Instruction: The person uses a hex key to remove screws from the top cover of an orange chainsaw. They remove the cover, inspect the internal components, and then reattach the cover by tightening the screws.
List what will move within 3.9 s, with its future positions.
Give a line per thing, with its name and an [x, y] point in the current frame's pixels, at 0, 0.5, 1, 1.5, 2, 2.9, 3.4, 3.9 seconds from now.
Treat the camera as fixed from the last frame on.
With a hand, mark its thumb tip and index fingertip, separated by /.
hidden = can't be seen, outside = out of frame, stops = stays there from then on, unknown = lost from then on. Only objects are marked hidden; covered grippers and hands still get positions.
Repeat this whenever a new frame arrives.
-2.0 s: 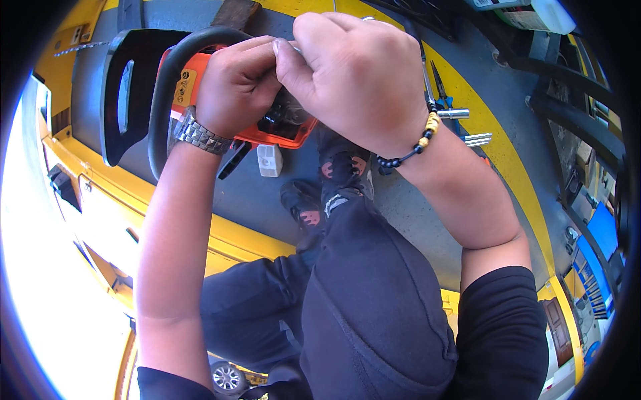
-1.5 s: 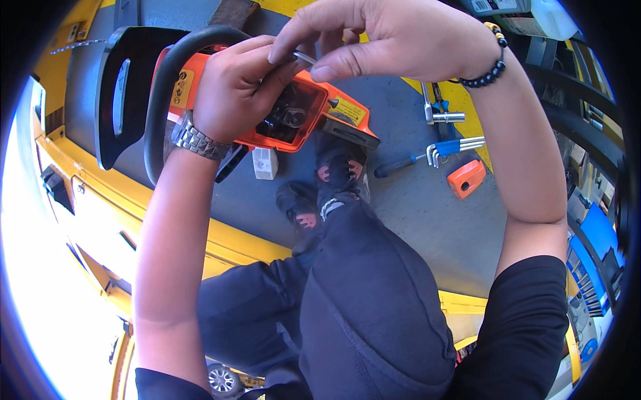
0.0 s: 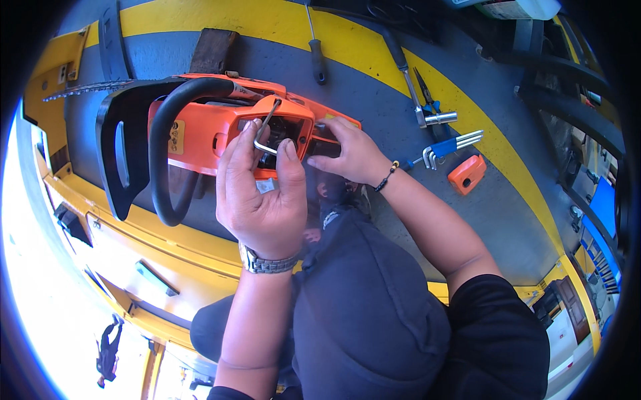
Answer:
silver L-shaped hex key: [264, 126] [265, 125] [259, 119] [251, 112] stops
left hand: [287, 141]/[253, 125] [289, 145]/[254, 129] [269, 140]/[240, 124] [252, 127]/[231, 110] [256, 124]/[233, 105] [257, 126]/[232, 107] [256, 125]/[231, 106] [263, 126]/[240, 110]
right hand: [313, 162]/[317, 128] [312, 162]/[319, 139] [310, 156]/[314, 130] [312, 134]/[314, 126] [314, 164]/[316, 136] [315, 164]/[319, 139] [315, 143]/[316, 122] [319, 139]/[319, 125]

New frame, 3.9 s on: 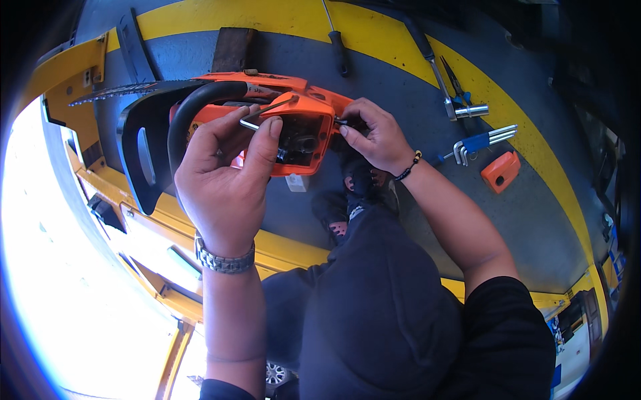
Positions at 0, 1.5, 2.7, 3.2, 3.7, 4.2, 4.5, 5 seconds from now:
left hand: [271, 127]/[250, 112] [276, 131]/[252, 115] [270, 128]/[248, 110] [248, 131]/[237, 119] [254, 131]/[241, 119] [270, 137]/[252, 121] [263, 137]/[246, 124] [261, 134]/[245, 125]
right hand: [342, 133]/[343, 118] [341, 131]/[341, 120] [335, 156]/[332, 105] [329, 136]/[330, 112] [334, 130]/[335, 118] [330, 125]/[332, 112] [327, 142]/[334, 115] [329, 157]/[331, 112]

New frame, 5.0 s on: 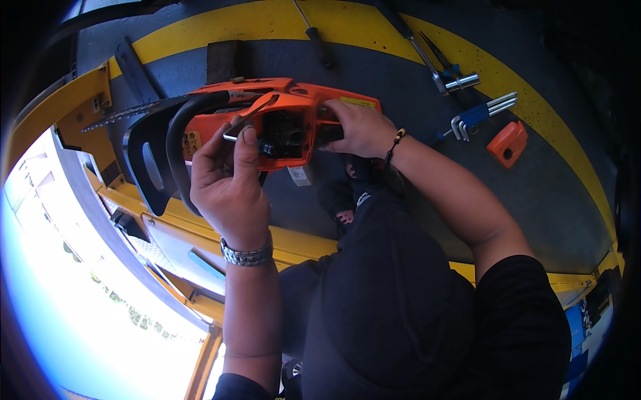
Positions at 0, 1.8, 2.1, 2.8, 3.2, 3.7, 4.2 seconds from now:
silver L-shaped hex key: [246, 119] hidden [321, 120] [336, 158] [320, 157] [340, 163] [342, 154]
left hand: [242, 132]/[231, 127] [265, 137]/[236, 113] [280, 191]/[275, 173] [314, 172]/[319, 144] [332, 194]/[294, 165] [340, 182]/[315, 157] [363, 179]/[325, 153]
right hand: [327, 148]/[324, 105] [270, 114]/[266, 104] [294, 133]/[282, 124] [331, 158]/[315, 151] [319, 154]/[309, 147] [326, 151]/[333, 148] [331, 147]/[327, 138]

